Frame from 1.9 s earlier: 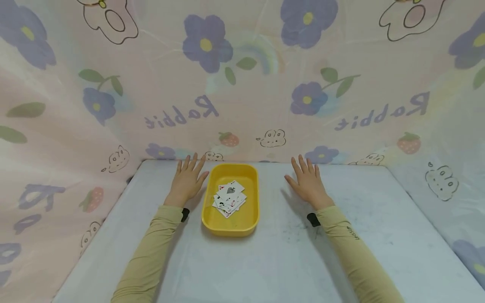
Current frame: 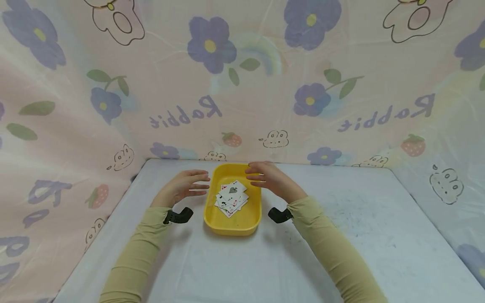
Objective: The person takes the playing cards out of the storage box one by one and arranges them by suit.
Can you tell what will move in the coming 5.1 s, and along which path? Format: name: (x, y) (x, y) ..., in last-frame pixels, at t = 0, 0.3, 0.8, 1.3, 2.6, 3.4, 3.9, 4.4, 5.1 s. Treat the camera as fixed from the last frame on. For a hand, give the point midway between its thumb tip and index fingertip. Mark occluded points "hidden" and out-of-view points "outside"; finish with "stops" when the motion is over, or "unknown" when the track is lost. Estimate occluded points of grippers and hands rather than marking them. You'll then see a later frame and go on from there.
ace of spades card: (233, 190) (233, 190) (233, 190) (231, 193) (228, 189) (265, 175) (282, 174) (276, 182) (273, 185)
left hand: (208, 174) (211, 183) (212, 188) stops
right hand: (251, 166) (248, 172) (244, 175) (243, 180) (242, 185) (281, 176) (294, 183) (287, 188) (285, 182)

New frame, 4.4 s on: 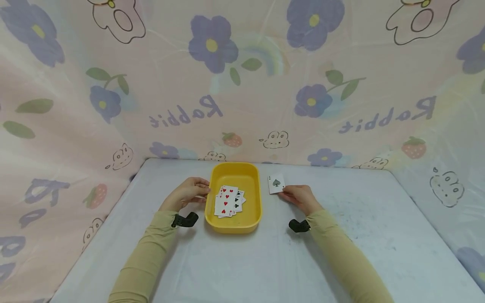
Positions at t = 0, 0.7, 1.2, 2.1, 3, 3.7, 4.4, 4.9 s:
three of hearts card: (227, 199) (227, 199) (227, 199) (227, 199) (229, 215) (229, 198) (238, 182) (256, 177)
right hand: (287, 189) (285, 183) (246, 169) (235, 182) (231, 202) (237, 191) (249, 177) (265, 181)

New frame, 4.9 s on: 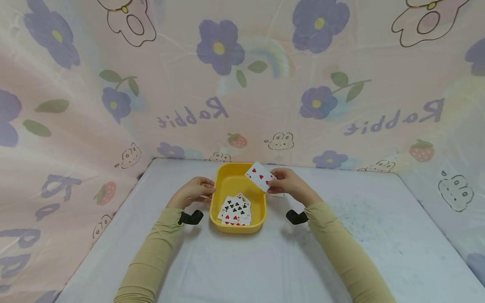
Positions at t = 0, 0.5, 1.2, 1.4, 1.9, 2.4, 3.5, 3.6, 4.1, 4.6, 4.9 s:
three of hearts card: (261, 177) (282, 176) (297, 187) stops
right hand: (270, 182) (291, 185) (306, 193) (308, 193) (308, 194) (308, 195) (250, 177) (245, 181) (237, 190) (234, 199) (237, 205)

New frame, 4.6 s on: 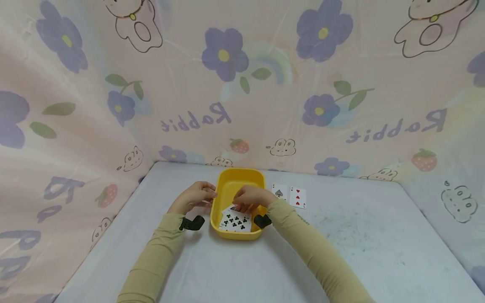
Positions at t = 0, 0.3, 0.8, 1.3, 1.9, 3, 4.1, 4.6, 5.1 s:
nine of clubs card: (237, 221) (237, 221) (233, 206) (236, 197) (259, 186) (318, 199) stops
right hand: (235, 205) (237, 211) (241, 203) (244, 195) (270, 186) (329, 200) (331, 202) (313, 184) (263, 180)

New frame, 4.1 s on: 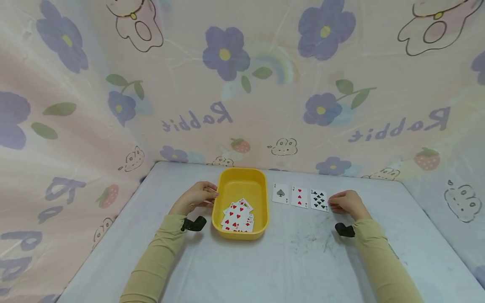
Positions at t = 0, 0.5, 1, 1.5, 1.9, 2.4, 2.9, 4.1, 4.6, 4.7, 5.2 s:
six of hearts card: (236, 216) (236, 216) (236, 216) (236, 216) (236, 216) (238, 221) (235, 214) (265, 189) (283, 190) (286, 193) (306, 211)
right hand: (333, 201) (315, 183) (265, 179) (243, 189) (239, 197) (237, 206) (240, 205) (277, 185) (295, 196) (298, 199) (315, 217)

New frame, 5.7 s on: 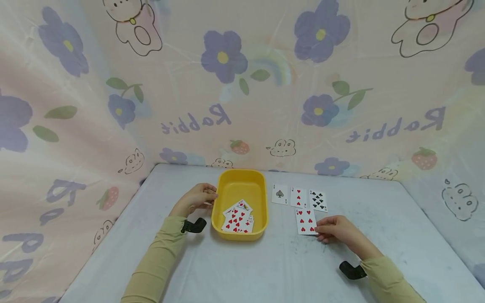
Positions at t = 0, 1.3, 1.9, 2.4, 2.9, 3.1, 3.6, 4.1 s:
ten of hearts card: (237, 221) (237, 221) (237, 221) (237, 221) (237, 221) (237, 223) (235, 219) (238, 205)
right hand: (318, 229) (315, 229) (271, 190) (240, 190) (238, 200) (236, 205) (238, 208) (247, 194)

